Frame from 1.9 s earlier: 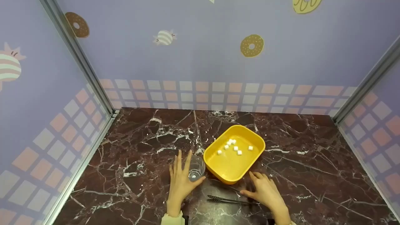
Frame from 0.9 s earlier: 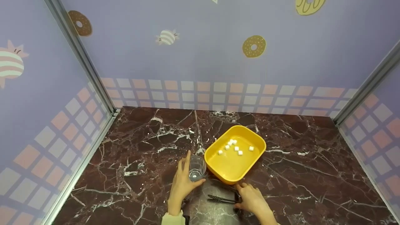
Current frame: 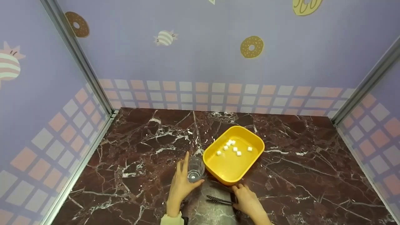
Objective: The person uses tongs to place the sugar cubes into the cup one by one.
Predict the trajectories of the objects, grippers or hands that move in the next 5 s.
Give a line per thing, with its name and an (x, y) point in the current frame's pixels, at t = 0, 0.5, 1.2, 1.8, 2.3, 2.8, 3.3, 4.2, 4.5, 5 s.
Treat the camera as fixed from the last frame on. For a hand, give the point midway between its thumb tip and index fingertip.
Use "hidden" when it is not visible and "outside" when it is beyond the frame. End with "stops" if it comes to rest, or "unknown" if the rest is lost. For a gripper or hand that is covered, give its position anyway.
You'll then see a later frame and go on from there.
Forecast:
black perforated tongs: (227, 196) (228, 195) (241, 187) (247, 172) (250, 152) (236, 146) (230, 148) (227, 152) stops
right hand: (231, 197) (235, 198) (244, 189) (252, 176) (254, 156) (240, 148) (232, 150) (229, 153) (230, 154) (233, 154)

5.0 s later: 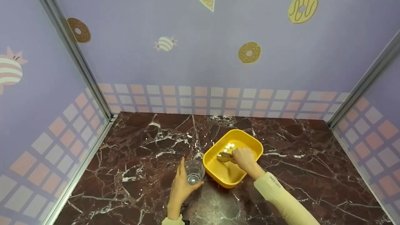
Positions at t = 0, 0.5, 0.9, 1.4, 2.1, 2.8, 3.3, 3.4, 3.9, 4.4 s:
black perforated tongs: (229, 157) (232, 154) (236, 148) (225, 151) (209, 165) (204, 170) (208, 166) (210, 164) (238, 146) (244, 147)
white sugar cube: (219, 156) (221, 153) (222, 146) (210, 149) (194, 164) (194, 177) stops
right hand: (232, 157) (236, 155) (239, 150) (229, 153) (215, 166) (210, 171) (215, 167) (217, 165) (241, 149) (248, 149)

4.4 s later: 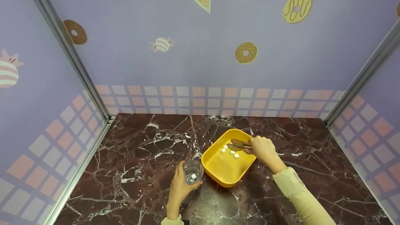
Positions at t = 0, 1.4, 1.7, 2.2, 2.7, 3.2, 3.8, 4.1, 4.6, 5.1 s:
black perforated tongs: (242, 146) (243, 155) (243, 155) (244, 155) (248, 148) (239, 145) (212, 157) (206, 164) (205, 166) (216, 157)
white sugar cube: (236, 156) (236, 156) (236, 155) (236, 155) (236, 146) (225, 142) (197, 156) (192, 164) (188, 178) (188, 178)
right hand: (246, 148) (247, 155) (247, 154) (248, 154) (250, 149) (242, 146) (219, 159) (211, 166) (210, 168) (219, 159)

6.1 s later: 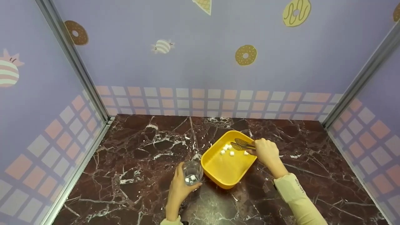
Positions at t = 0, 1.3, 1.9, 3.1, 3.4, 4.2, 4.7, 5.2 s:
black perforated tongs: (246, 146) (239, 153) (238, 152) (228, 150) (218, 155) (202, 167) (203, 165) (218, 158)
white sugar cube: (232, 153) (232, 153) (230, 151) (215, 148) (206, 153) (188, 166) (191, 181) (191, 181)
right hand: (249, 148) (241, 153) (242, 152) (231, 152) (222, 157) (206, 169) (209, 168) (221, 159)

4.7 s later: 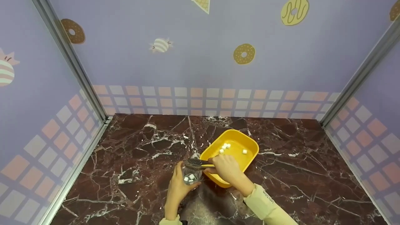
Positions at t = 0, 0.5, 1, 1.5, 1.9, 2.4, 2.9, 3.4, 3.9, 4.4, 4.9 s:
black perforated tongs: (202, 164) (217, 157) (236, 150) (249, 148) (250, 149) (250, 151) (248, 151) (249, 152) (242, 148) (226, 151) (210, 159)
white sugar cube: (244, 151) (244, 151) (244, 151) (244, 151) (244, 151) (244, 151) (244, 151) (243, 151) (231, 146) (214, 149) (197, 157)
right hand: (208, 167) (220, 158) (238, 152) (251, 149) (254, 149) (254, 150) (252, 148) (251, 149) (244, 147) (230, 153) (216, 161)

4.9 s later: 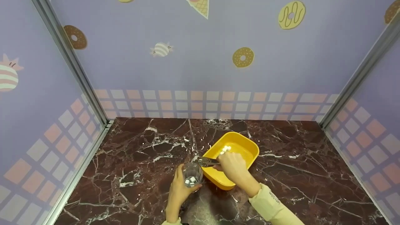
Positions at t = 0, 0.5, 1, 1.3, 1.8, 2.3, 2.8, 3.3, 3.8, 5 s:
black perforated tongs: (211, 162) (202, 170) (202, 170) (205, 166) (221, 158) (232, 153) (231, 151) (229, 153) (230, 154) (227, 160)
white sugar cube: (198, 160) (190, 169) (194, 176) stops
white sugar cube: (222, 153) (222, 153) (222, 153) (222, 153) (222, 153) (222, 153) (222, 153) (222, 153) (221, 153) (213, 158)
right hand: (216, 164) (208, 171) (209, 172) (211, 170) (225, 161) (235, 156) (233, 153) (232, 154) (233, 154) (229, 162)

